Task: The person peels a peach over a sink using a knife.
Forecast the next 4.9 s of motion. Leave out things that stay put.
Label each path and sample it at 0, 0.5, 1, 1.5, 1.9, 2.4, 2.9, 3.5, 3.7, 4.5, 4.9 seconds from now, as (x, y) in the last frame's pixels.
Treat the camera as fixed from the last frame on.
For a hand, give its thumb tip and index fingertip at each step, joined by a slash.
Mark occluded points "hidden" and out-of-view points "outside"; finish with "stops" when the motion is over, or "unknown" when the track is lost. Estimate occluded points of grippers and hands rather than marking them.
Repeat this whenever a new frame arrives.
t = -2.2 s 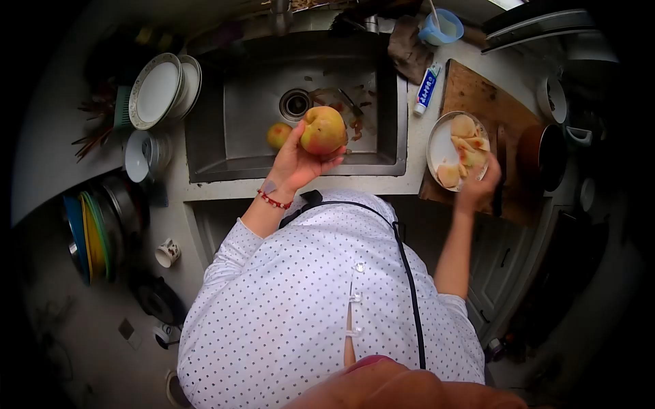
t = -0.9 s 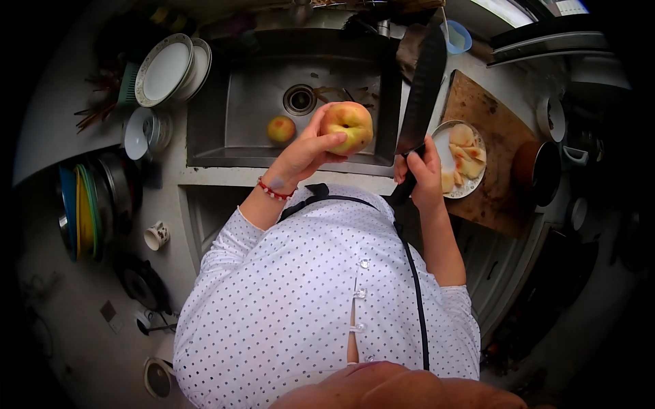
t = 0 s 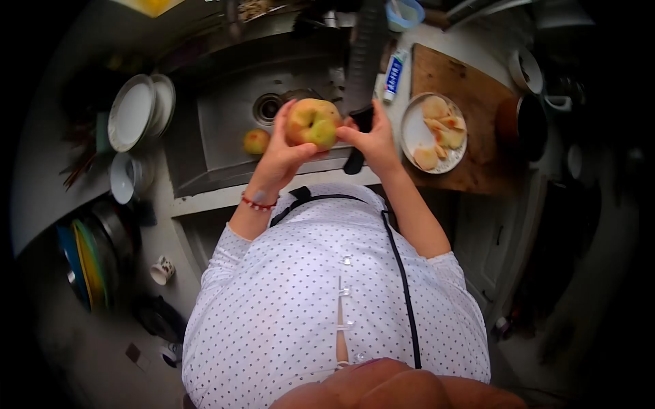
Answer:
black-handled kitchen knife: (361, 80) (348, 83) (333, 86) (322, 89) (323, 89) (325, 85) (323, 90) (329, 89) stops
left hand: (314, 147)/(302, 107) (301, 127)/(301, 102) (306, 143)/(292, 97) (308, 148)/(294, 101) (310, 150)/(296, 102) (310, 149)/(292, 101) (311, 151)/(294, 101) (313, 151)/(293, 100) (315, 152)/(293, 100) stops
right hand: (335, 132)/(349, 108) (340, 122)/(340, 113) (326, 136)/(336, 120) (323, 144)/(339, 122) (323, 147)/(334, 126) (329, 137)/(342, 119) (335, 137)/(344, 126) (323, 148)/(331, 131) (323, 150)/(329, 136) stops

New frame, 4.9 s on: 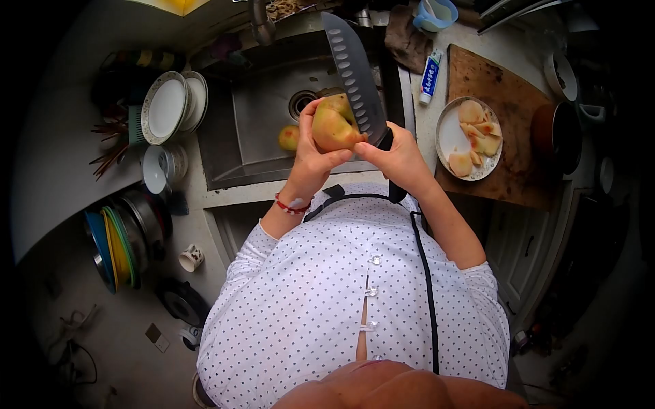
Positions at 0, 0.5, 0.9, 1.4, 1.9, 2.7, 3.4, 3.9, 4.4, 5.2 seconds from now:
left hand: (352, 154)/(325, 99) (360, 149)/(323, 99) (343, 152)/(319, 95) (350, 157)/(324, 96) (358, 156)/(323, 98) (338, 148)/(315, 95) (351, 157)/(317, 95) (361, 151)/(315, 95) (347, 148)/(313, 93) (356, 153)/(320, 97)
right hand: (354, 150)/(361, 140) (354, 145)/(362, 138) (359, 147)/(365, 134) (356, 154)/(361, 143) (353, 153)/(361, 138) (358, 145)/(367, 132) (353, 147)/(361, 139) (354, 144)/(364, 134) (358, 141)/(368, 128) (352, 148)/(362, 132)

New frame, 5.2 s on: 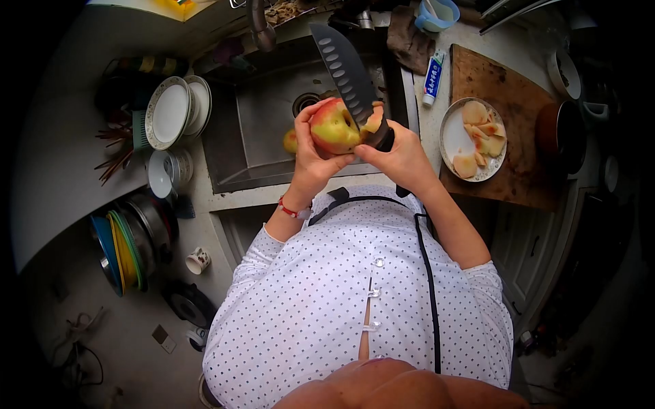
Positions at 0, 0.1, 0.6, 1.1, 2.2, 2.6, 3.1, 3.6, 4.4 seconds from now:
left hand: (359, 158)/(323, 102) (361, 159)/(322, 103) (353, 163)/(323, 104) (350, 163)/(319, 103) (360, 152)/(315, 104) (330, 150)/(325, 100) (342, 163)/(319, 103) (349, 167)/(314, 103) (358, 156)/(307, 104)

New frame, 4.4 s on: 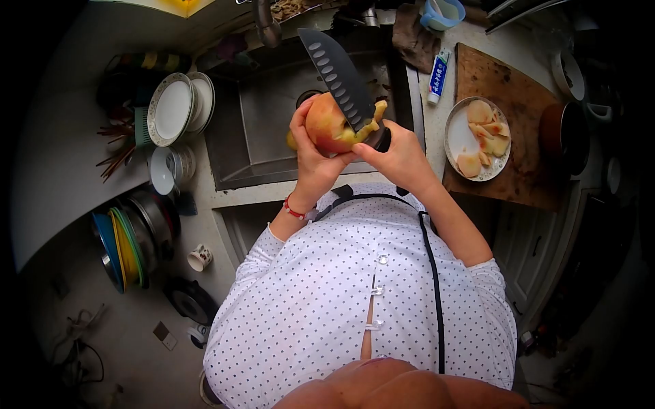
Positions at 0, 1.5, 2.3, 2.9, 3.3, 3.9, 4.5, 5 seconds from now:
left hand: (364, 154)/(313, 101) (345, 161)/(317, 101) (355, 152)/(308, 103) (356, 151)/(307, 105) (333, 141)/(316, 103) (351, 158)/(318, 105) (359, 157)/(319, 107) (362, 153)/(314, 107)
right hand: (353, 152)/(368, 133) (354, 150)/(362, 142) (354, 146)/(371, 126) (347, 146)/(362, 129) (356, 137)/(368, 123) (352, 146)/(360, 135) stops

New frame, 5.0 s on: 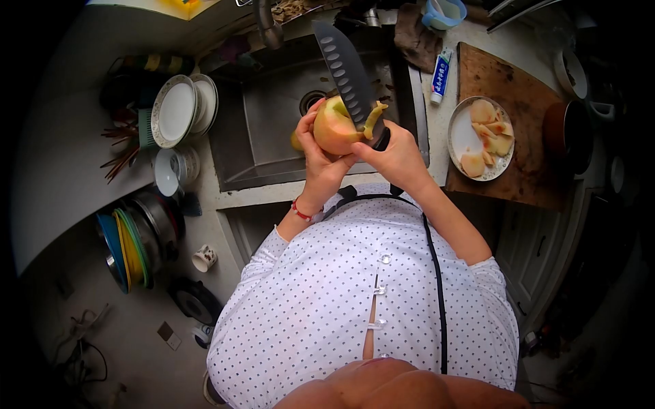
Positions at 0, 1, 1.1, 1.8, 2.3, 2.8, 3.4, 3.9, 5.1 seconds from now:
left hand: (365, 154)/(316, 108) (323, 143)/(332, 105) (326, 147)/(338, 108) (337, 159)/(321, 107) (345, 160)/(319, 108) (354, 159)/(318, 103) (362, 153)/(316, 108) (362, 149)/(314, 109) (336, 157)/(324, 107)

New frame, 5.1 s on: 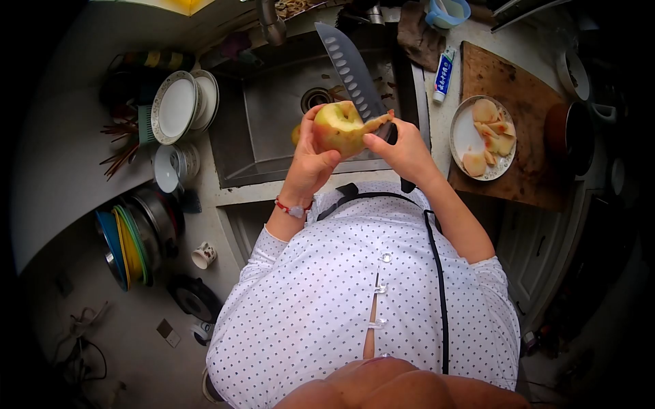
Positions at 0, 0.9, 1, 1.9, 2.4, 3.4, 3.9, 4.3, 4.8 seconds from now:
left hand: (339, 155)/(326, 104) (353, 156)/(319, 106) (353, 156)/(320, 106) (357, 153)/(318, 111) (319, 138)/(316, 106) (340, 156)/(325, 104) (345, 154)/(321, 104) (352, 155)/(317, 106) (358, 153)/(316, 110)
right hand: (363, 141)/(368, 131) (358, 145)/(368, 130) (358, 143)/(369, 129) (355, 146)/(368, 131) (364, 138)/(373, 126) (358, 145)/(368, 132) (354, 147)/(366, 132) stops

